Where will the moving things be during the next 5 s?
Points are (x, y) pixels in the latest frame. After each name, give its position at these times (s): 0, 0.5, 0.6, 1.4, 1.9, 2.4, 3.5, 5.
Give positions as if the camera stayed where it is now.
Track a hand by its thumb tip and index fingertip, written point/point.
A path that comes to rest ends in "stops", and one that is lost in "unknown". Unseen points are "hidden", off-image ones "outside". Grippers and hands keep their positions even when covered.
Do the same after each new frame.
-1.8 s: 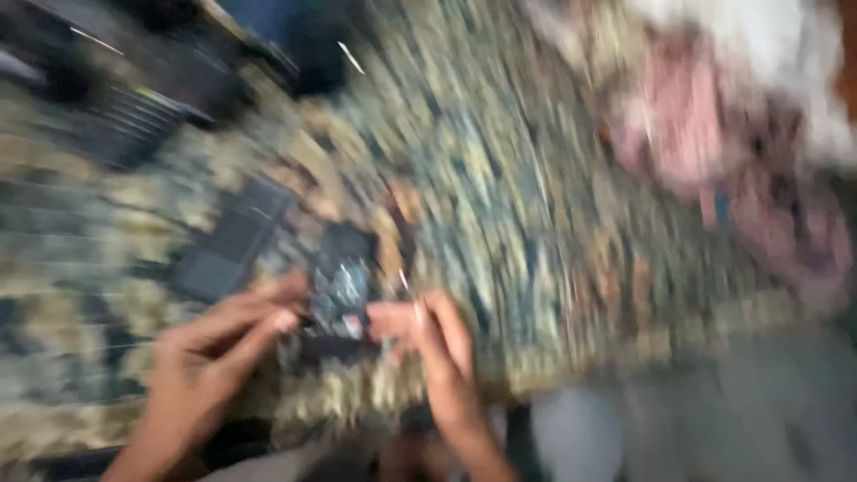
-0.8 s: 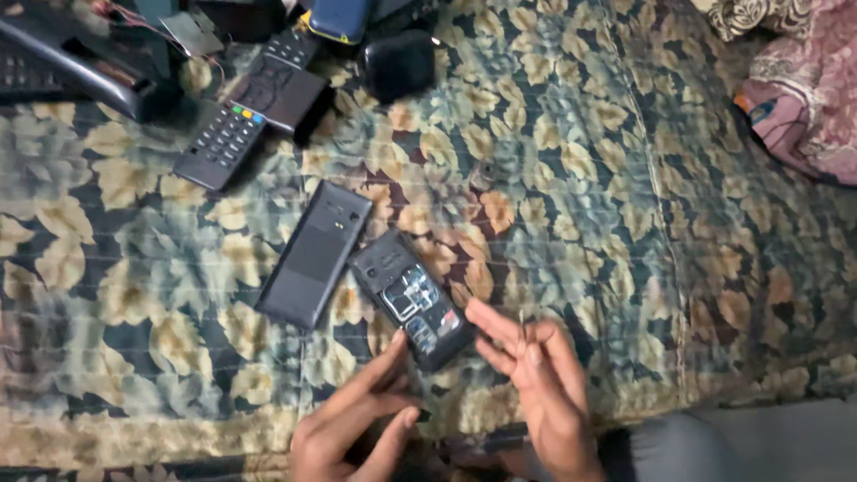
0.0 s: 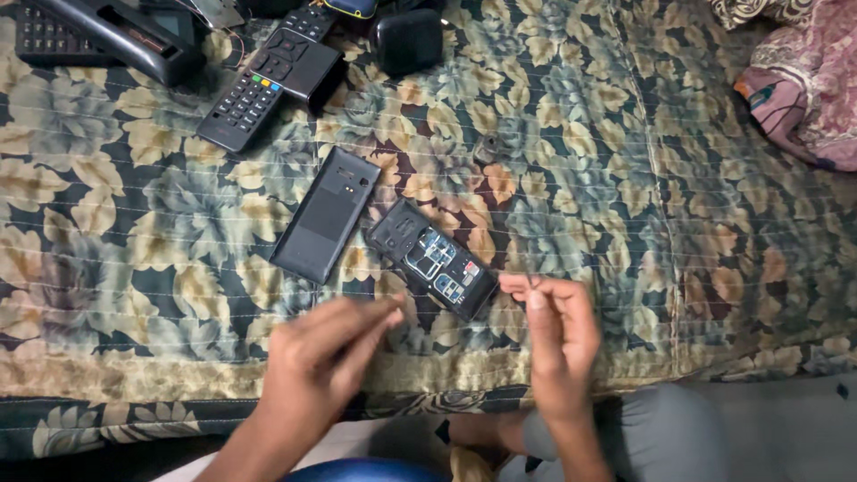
black phone body with exposed circuit board: (433, 260) (415, 267) (416, 269) (414, 273) (412, 273) (411, 273) (409, 273) (422, 307)
small green-handled screwdriver: (530, 281) (464, 326) (463, 326) (463, 322) (460, 319) (456, 320) (454, 321) (528, 242)
small silver metal plate: hidden (413, 284) (408, 284) (411, 299) (406, 302) (401, 304) (398, 301) (414, 332)
left hand: (391, 322)/(397, 300) (408, 320)/(417, 287) (405, 317)/(411, 284) (410, 347)/(398, 304) (382, 346)/(413, 303) (397, 327)/(397, 305) (397, 352)/(399, 305) (390, 341)/(379, 302)
right hand: (538, 296)/(531, 288) (474, 334)/(470, 328) (468, 337)/(466, 328) (468, 336)/(466, 329) (466, 335)/(466, 326) (465, 335)/(463, 326) (463, 334)/(462, 328) (447, 329)/(450, 280)

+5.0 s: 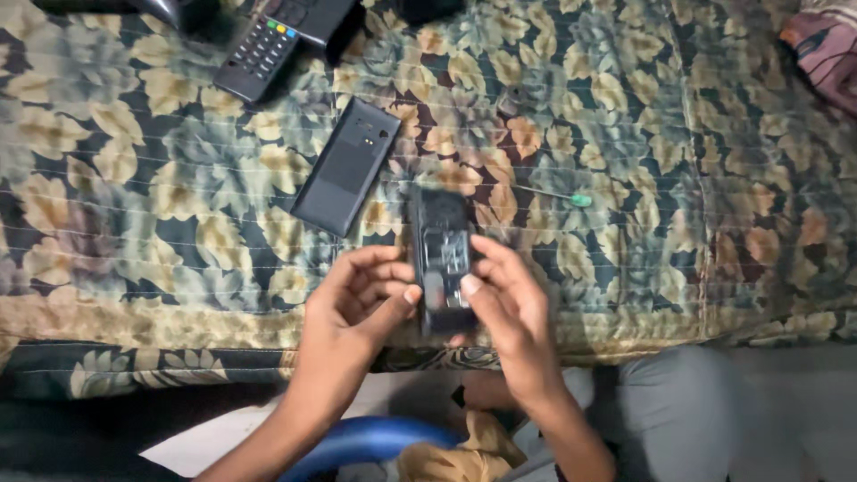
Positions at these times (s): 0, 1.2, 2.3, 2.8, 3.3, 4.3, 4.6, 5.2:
black phone body with exposed circuit board: (443, 262) (430, 291) (485, 102) (471, 96) stops
dark phone back cover: (345, 166) (345, 166) hidden (372, 222) (403, 266) (384, 246) (405, 259) (407, 262)
small green-handled screwdriver: (556, 195) (556, 195) (556, 195) (556, 195) (561, 216) (501, 247) (479, 258) (502, 259)
small silver metal plate: (434, 288) (425, 325) (479, 128) (459, 114) stops
left hand: (411, 294)/(399, 257) (419, 325)/(418, 290) (489, 100)/(423, 112) (381, 252)/(361, 174) (407, 303)/(402, 247) (385, 262)/(370, 226) (411, 303)/(397, 235) (412, 304)/(396, 237)
right hand: (468, 286)/(471, 238) (443, 327)/(432, 308) (570, 266)/(545, 236) (558, 251)/(578, 207) (560, 209)/(557, 198) (531, 260)/(526, 242) (490, 268)/(486, 249) (511, 263)/(507, 251)

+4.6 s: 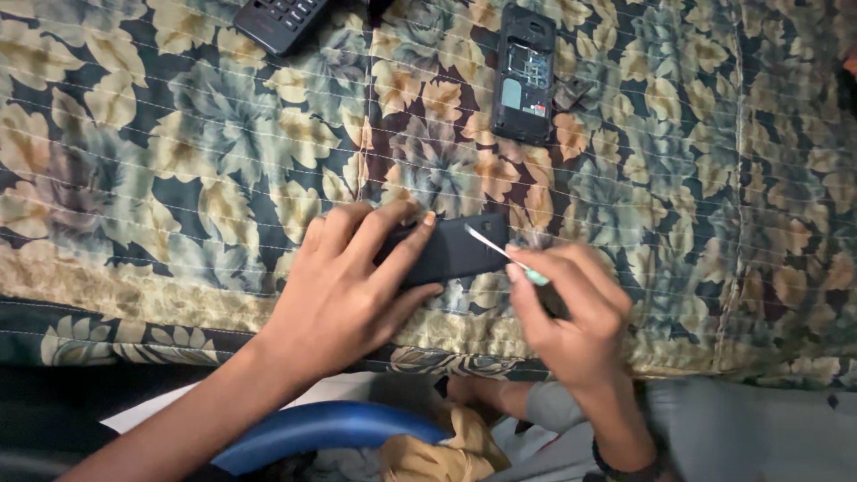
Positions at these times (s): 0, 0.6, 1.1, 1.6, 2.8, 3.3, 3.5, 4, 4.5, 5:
black phone body with exposed circuit board: (525, 74) (525, 74) (525, 74) (525, 74) (525, 74) (525, 74) (525, 74) (536, 148) (486, 245) (485, 248)
dark phone back cover: (439, 249) (439, 252) (441, 251) (440, 251) (413, 251) (428, 224) (316, 73) (299, 84) stops
small green-handled screwdriver: (509, 256) (531, 259) (523, 249) (528, 240) (540, 236) (545, 237) (559, 235) (612, 215) (521, 269) (505, 279)
small silver metal plate: (510, 92) (510, 92) (510, 92) (510, 92) (510, 92) (510, 92) (510, 92) (507, 154) (452, 247) (456, 249)
left hand: (431, 293)/(428, 220) (431, 295)/(425, 222) (432, 292)/(428, 225) (430, 292)/(427, 225) (397, 245)/(398, 216) (394, 242)/(399, 188) (381, 149)/(327, 50) (501, 223)/(514, 110) (429, 311)/(453, 230) (431, 316)/(451, 239)
right hand: (518, 267)/(519, 247) (540, 264)/(539, 251) (523, 249)/(532, 231) (531, 239)/(538, 220) (553, 239)/(546, 239) (549, 234)/(549, 224) (565, 231)/(564, 223) (612, 218)/(615, 201) (532, 270)/(522, 263) (513, 273)/(504, 272)

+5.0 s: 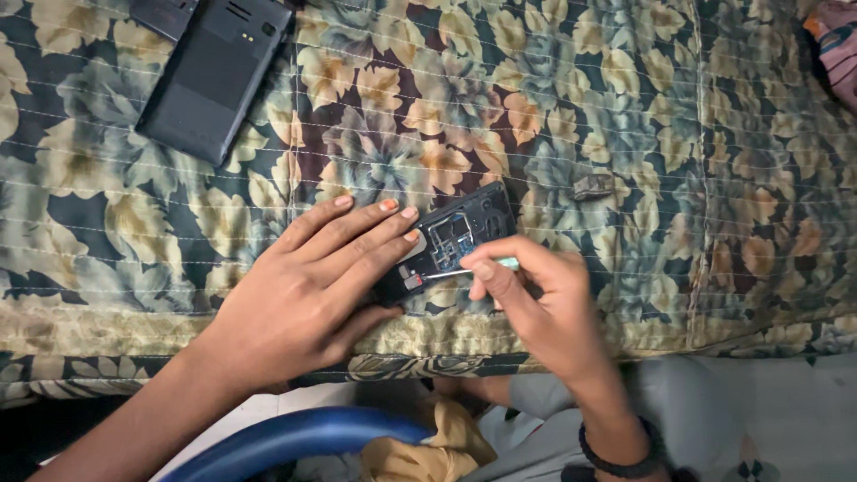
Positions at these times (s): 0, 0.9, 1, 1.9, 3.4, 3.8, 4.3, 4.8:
small green-handled screwdriver: (471, 270) (470, 278) (471, 280) (465, 284) (479, 278) (451, 296) stops
left hand: (394, 318)/(408, 235) (397, 317)/(406, 230) (396, 318)/(406, 229) (397, 319)/(406, 231) (403, 324)/(403, 232) (407, 321)/(399, 235) (423, 329)/(388, 238) (411, 322)/(394, 238)
right hand: (478, 264)/(470, 263) (473, 271)/(484, 265) (472, 275)/(484, 269) (466, 275)/(477, 275) (461, 275)/(474, 275) (443, 295)/(456, 309) (458, 292)/(464, 296) (452, 290)/(452, 277)

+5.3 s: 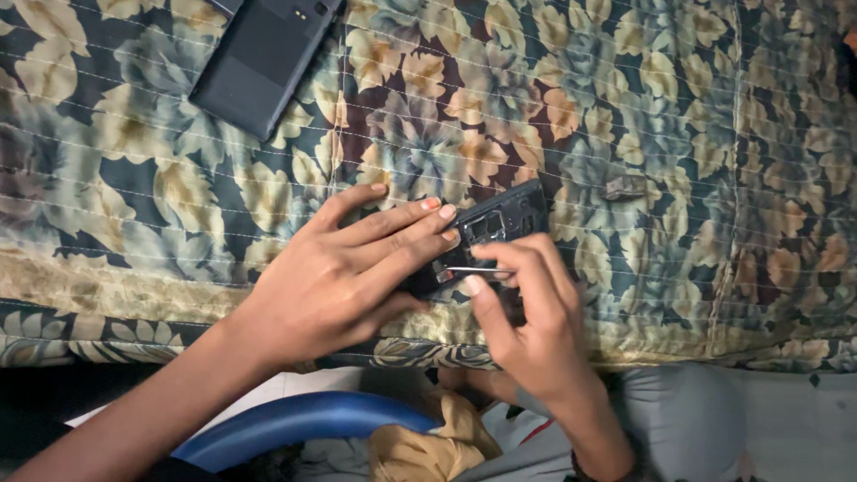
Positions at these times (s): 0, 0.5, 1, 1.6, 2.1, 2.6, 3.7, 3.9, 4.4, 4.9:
black phone body with exposed circuit board: (473, 238) (476, 241) (472, 241) (470, 246) (471, 248) (471, 248) (473, 243) (473, 244) (468, 229) (460, 206)
small green-handled screwdriver: (489, 270) (486, 265) (486, 274) (495, 257) (497, 258) (498, 257) (488, 292) (486, 299) (486, 299) (528, 300)
small silver metal plate: hidden hidden hidden (447, 253) (447, 253) (448, 253) (445, 249) (445, 249) (442, 225) (431, 197)
left hand: (424, 315)/(444, 230) (425, 317)/(445, 234) (424, 316)/(445, 232) (425, 321)/(448, 235) (424, 322)/(451, 234) (426, 325)/(451, 233) (429, 324)/(446, 217) (428, 324)/(449, 216) (425, 299)/(429, 212) (414, 264)/(408, 196)
right hand: (479, 276)/(481, 250) (471, 267)/(484, 235) (472, 273)/(481, 259) (472, 260)/(488, 183) (474, 262)/(497, 187) (475, 260)/(503, 186) (477, 243)/(507, 177) (502, 243)/(528, 177) (507, 284)/(533, 238) (528, 276)/(539, 264)

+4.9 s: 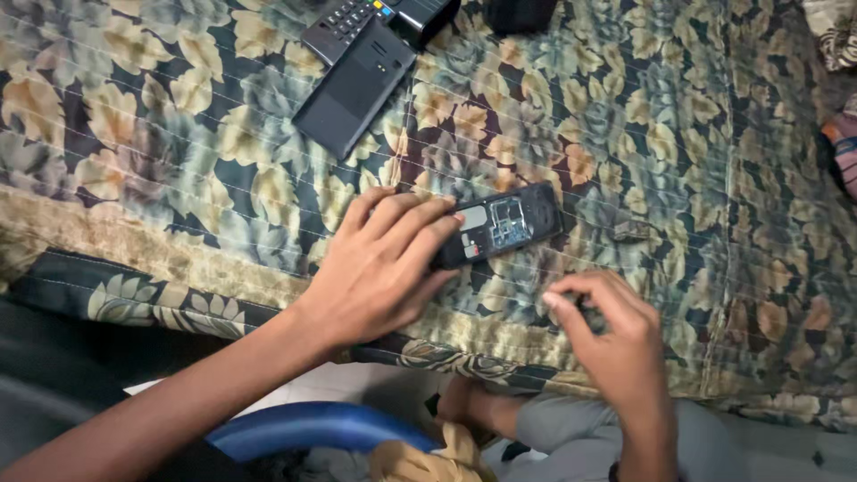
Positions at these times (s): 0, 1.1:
black phone body with exposed circuit board: (495, 226) (488, 248)
dark phone back cover: (355, 88) (501, 215)
small green-handled screwdriver: (552, 303) (636, 249)
left hand: (451, 275)/(454, 215) (470, 198)/(471, 183)
right hand: (549, 297)/(559, 287) (622, 254)/(634, 252)

